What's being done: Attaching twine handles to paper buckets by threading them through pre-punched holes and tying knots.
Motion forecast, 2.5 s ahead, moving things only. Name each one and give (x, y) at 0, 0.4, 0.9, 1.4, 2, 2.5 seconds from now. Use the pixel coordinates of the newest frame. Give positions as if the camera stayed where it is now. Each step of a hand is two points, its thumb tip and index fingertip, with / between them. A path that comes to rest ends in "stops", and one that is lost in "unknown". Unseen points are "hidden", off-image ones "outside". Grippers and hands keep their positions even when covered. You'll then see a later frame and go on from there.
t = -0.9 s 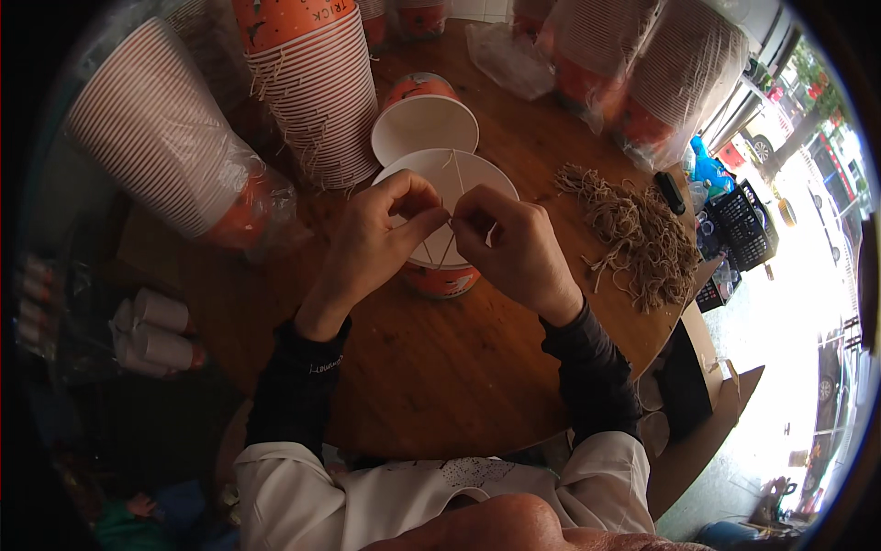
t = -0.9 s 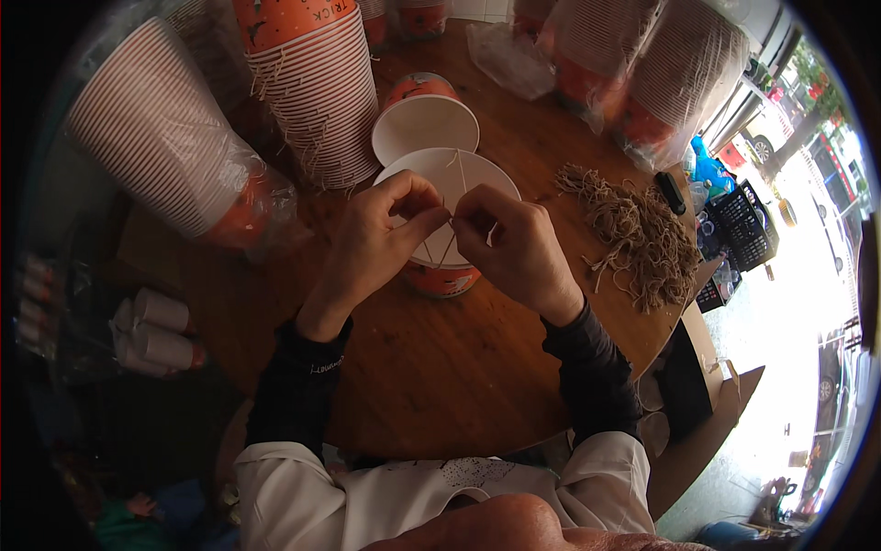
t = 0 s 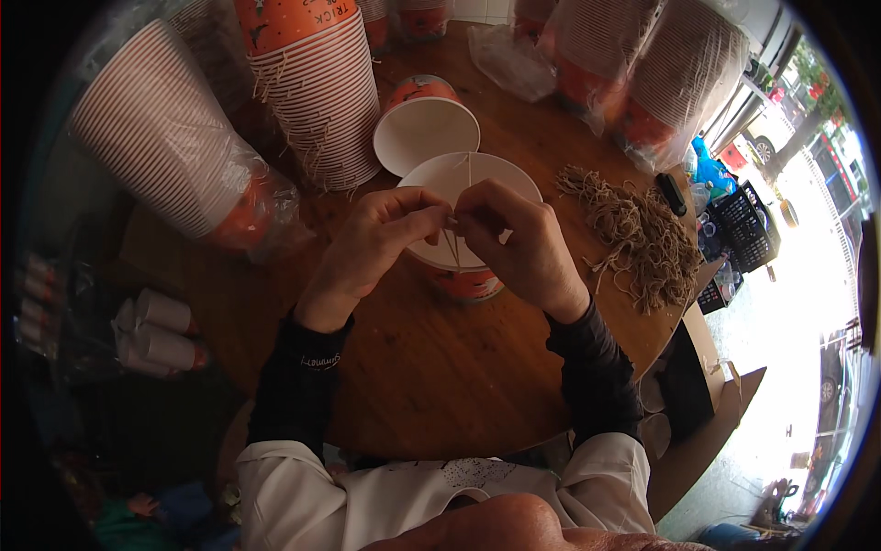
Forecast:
piece of twine: (454, 223) (453, 221) (459, 231) (462, 233) (468, 223) (475, 233)
left hand: (442, 210)/(455, 214) (444, 206)/(459, 212) (458, 225)/(461, 219) (449, 247)/(450, 238) (466, 235)/(460, 221) (458, 248)/(461, 236)
right hand: (469, 222)/(469, 215) (466, 223)/(460, 209) (477, 212)/(472, 210) (488, 210)/(486, 204) (483, 202)/(488, 198) (497, 243)/(492, 219)

